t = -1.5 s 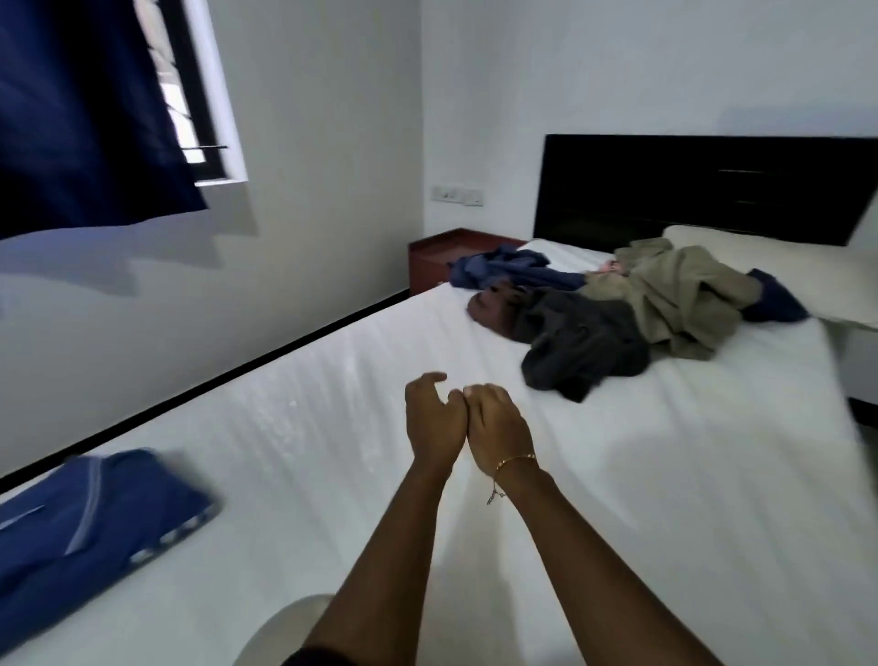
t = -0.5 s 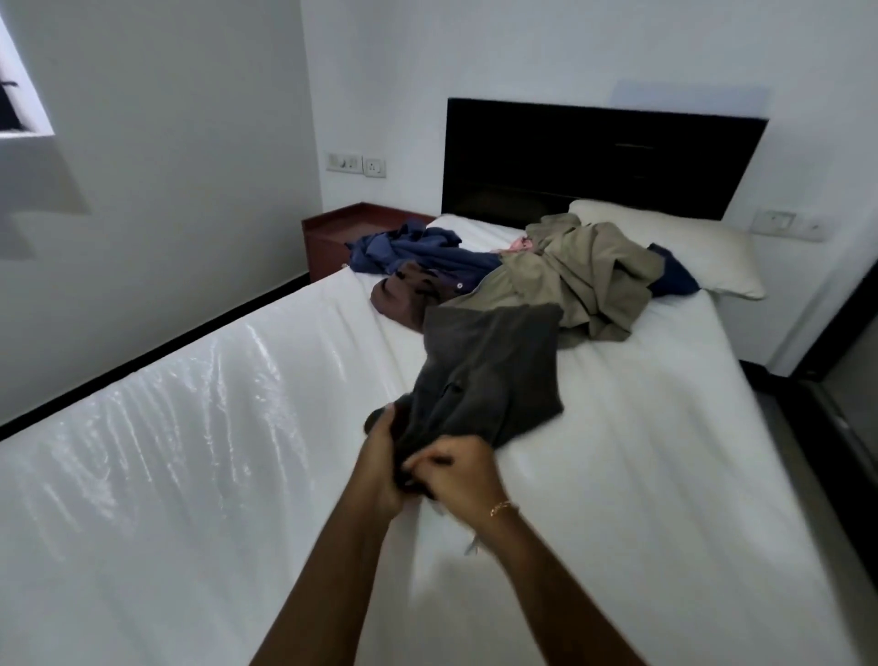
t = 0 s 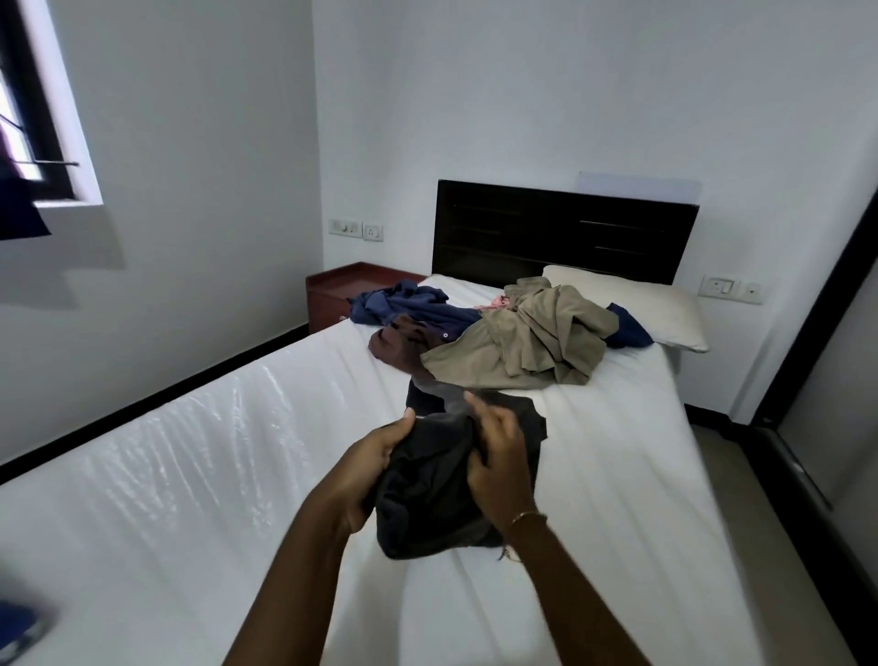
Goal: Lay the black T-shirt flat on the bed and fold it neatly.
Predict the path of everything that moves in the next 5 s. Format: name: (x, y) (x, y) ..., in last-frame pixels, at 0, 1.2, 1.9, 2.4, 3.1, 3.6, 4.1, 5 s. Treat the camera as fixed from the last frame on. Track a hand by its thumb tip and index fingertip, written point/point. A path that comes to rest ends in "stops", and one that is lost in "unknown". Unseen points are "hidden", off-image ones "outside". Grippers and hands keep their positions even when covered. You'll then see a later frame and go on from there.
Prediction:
black polo T-shirt: (446, 474) (487, 199) (488, 144) (537, 229) (500, 274) (516, 346) (588, 204) (573, 404)
left hand: (417, 411)/(446, 437) outside outside outside outside (366, 48)/(365, 59) unknown
right hand: (477, 447)/(459, 400) outside outside outside (590, 92)/(573, 95) (741, 79)/(730, 84) outside (606, 139)/(607, 108)

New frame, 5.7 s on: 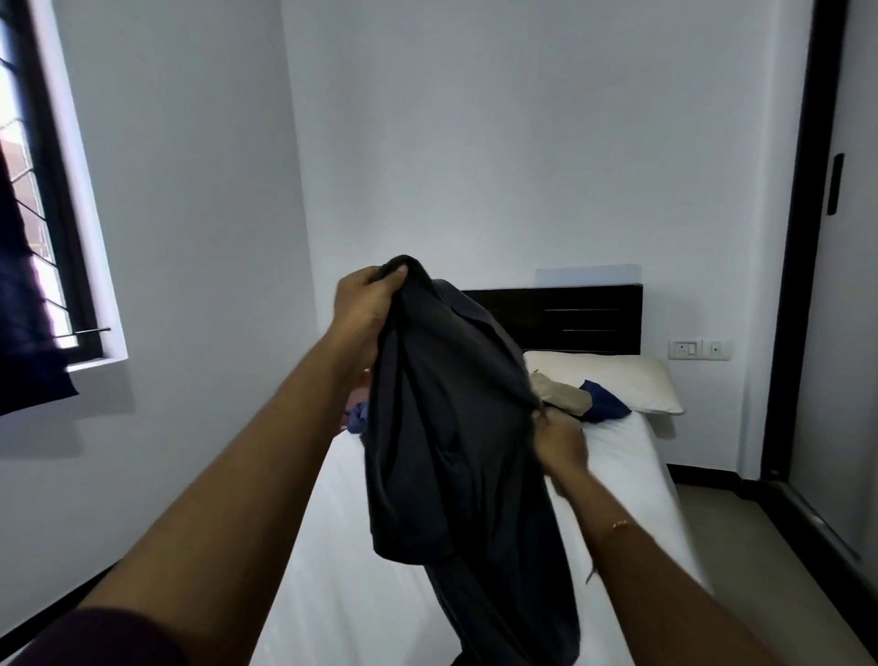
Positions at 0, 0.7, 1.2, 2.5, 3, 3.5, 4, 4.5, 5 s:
black polo T-shirt: (473, 474) (595, 395) (552, 493) (432, 542) (437, 560) (436, 585) (453, 589) (463, 598) (471, 607)
left hand: (410, 268)/(414, 278) (501, 230)/(529, 232) (435, 417)/(460, 409) (318, 625)/(305, 601) (335, 627)/outside outside/(324, 634) (331, 615)/(342, 623) (338, 624)/(349, 637) (340, 635)/(351, 647)
right hand: (536, 412)/(529, 424) (760, 190)/(730, 194) (625, 283)/(608, 276) (431, 574)/(452, 583) (538, 633)/(544, 652) (581, 620)/(595, 629) (683, 632)/(685, 621) outside/(739, 648) outside/(375, 630)

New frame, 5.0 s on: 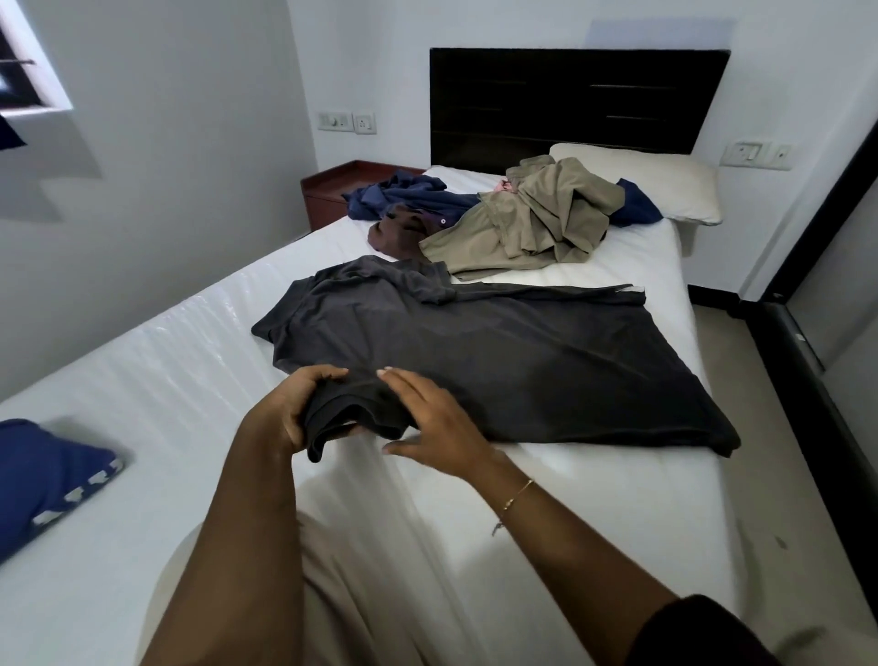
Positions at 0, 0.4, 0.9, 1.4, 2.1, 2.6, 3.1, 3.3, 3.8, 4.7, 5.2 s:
black polo T-shirt: (480, 364) (476, 365) (484, 354) (485, 361) (482, 356) (487, 355) (487, 352) (486, 352) (472, 357) (463, 334) (454, 334)
left hand: (349, 376)/(360, 387) (312, 365)/(313, 358) (309, 357)/(286, 350) (292, 371)/(291, 370) (276, 366)/(272, 358) (268, 357)/(258, 378) (272, 347)/(266, 360) (259, 352)/(250, 356) (462, 375)/(437, 365) (389, 334)/(391, 339) (388, 320)/(400, 322)
right hand: (387, 448)/(384, 376) (364, 414)/(359, 417) (443, 349)/(445, 357) (451, 357)/(453, 361) (445, 356)/(449, 359) (449, 362)/(450, 357) (456, 353)/(457, 352) (457, 351)/(464, 351) (619, 399)/(613, 395) (730, 376)/(723, 376) (652, 337)/(658, 337)

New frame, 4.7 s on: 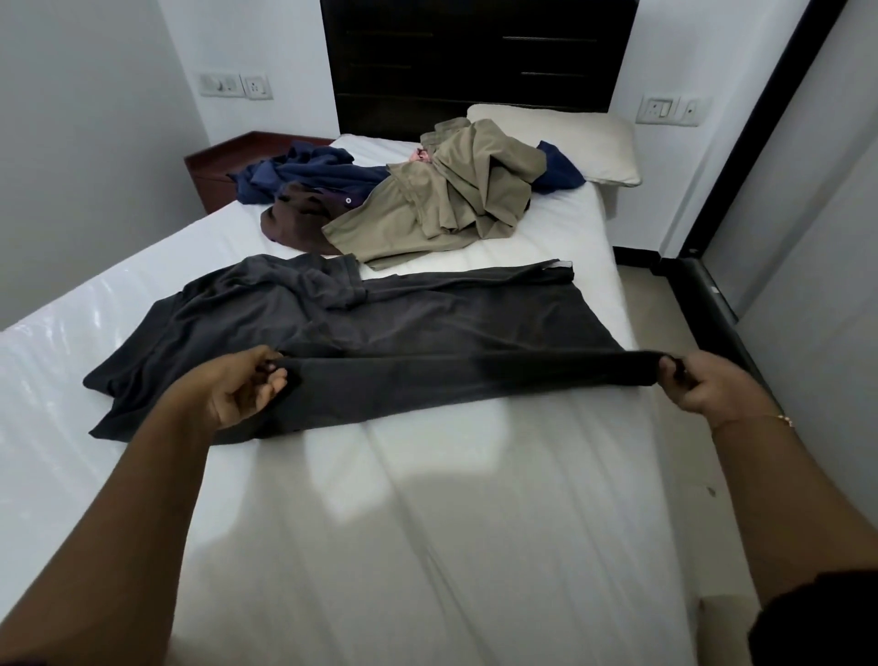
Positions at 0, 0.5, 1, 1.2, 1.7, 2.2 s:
black polo T-shirt: (370, 343) (365, 340) (374, 341) (383, 339) (348, 344) (351, 333)
left hand: (276, 354)/(276, 363) (280, 333)/(295, 334) (211, 362)/(208, 358) (209, 385)/(203, 381) (184, 365)/(186, 377) (142, 377)/(138, 387)
right hand: (663, 355)/(657, 356) (584, 318)/(589, 317) (371, 324)/(367, 326) (319, 311)/(328, 325) (281, 252)/(290, 244) (247, 313)/(264, 290)

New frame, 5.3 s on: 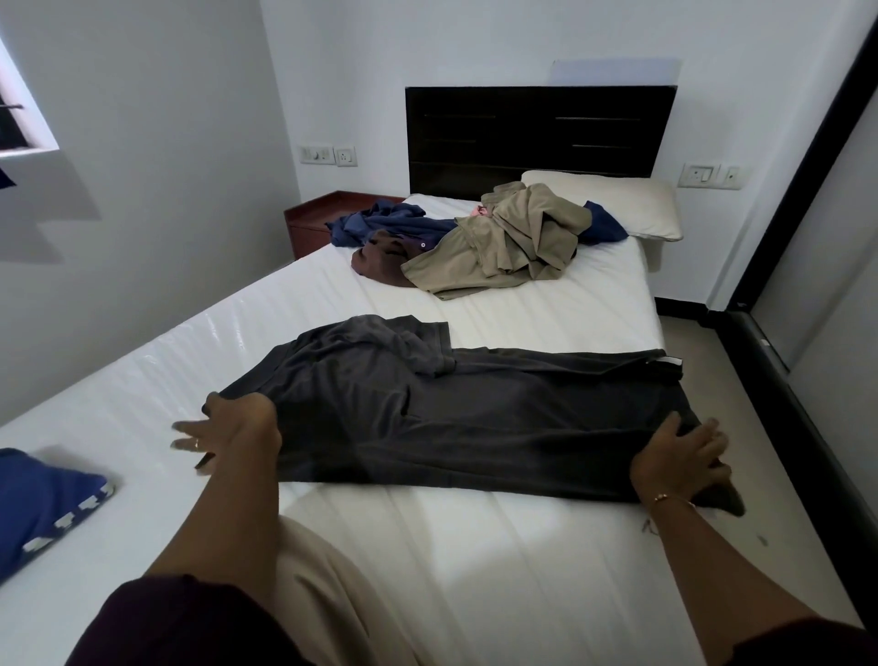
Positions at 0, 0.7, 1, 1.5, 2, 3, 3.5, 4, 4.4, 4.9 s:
black polo T-shirt: (460, 415) (461, 429) (442, 422) (426, 396) (429, 404) (395, 412) (423, 401) (449, 410) (444, 414) (450, 421)
left hand: (248, 412)/(216, 406) (392, 385)/(384, 360) (401, 383)/(393, 367) (300, 330)/(313, 351) (294, 380)/(315, 373) (289, 414)/(300, 384) (308, 354)/(324, 348) (321, 367)/(323, 341) (314, 408)/(311, 387) (310, 416)/(293, 379)
right hand: (664, 446)/(683, 424) (461, 349)/(467, 346) (435, 329)/(443, 329) (309, 375)/(311, 380) (355, 328)/(352, 335) (328, 317)/(321, 321) (337, 391)/(329, 395) (316, 400)/(325, 380) (348, 379)/(360, 371) (459, 394)/(478, 394)

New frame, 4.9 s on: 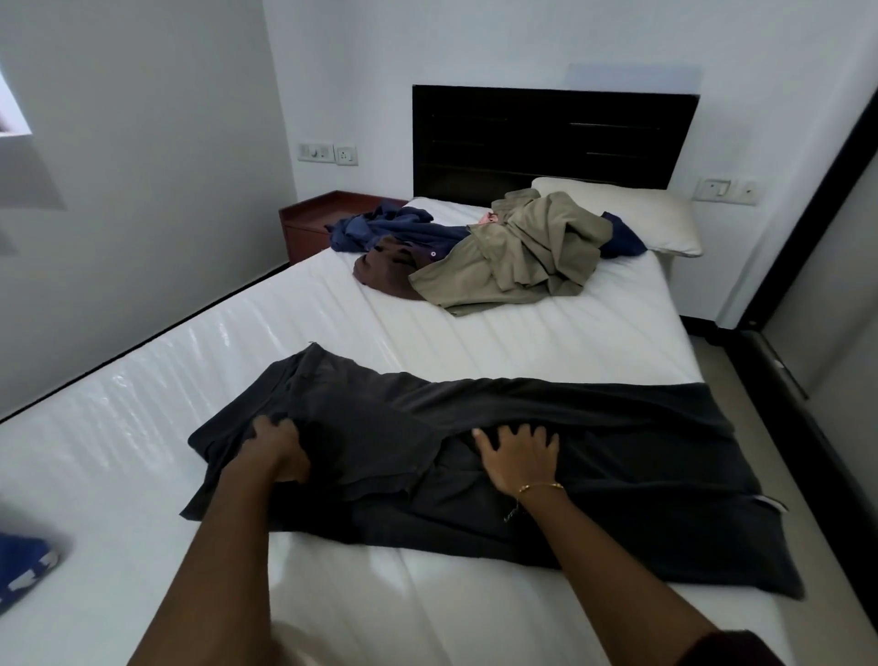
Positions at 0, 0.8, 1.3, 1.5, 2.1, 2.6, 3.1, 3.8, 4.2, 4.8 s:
black polo T-shirt: (473, 467) (455, 472) (456, 466) (453, 465) (448, 465) (457, 467) (422, 462) (404, 464) stops
left hand: (309, 461)/(289, 413) (475, 414)/(464, 421) (472, 463)/(460, 466) (468, 453)/(465, 453) (510, 491)/(497, 432) (546, 504)/(530, 448) (543, 437)/(542, 449) (537, 462)/(523, 435) (563, 462)/(559, 444) (554, 475)/(546, 452)
right hand: (483, 434)/(502, 432) (674, 397)/(688, 404) (733, 457)/(740, 438) (738, 471)/(756, 457) (738, 491)/(755, 521) (807, 487)/(807, 490) (539, 440)/(543, 445) (586, 457)/(601, 430) (585, 459)/(601, 430) (596, 465)/(600, 436)

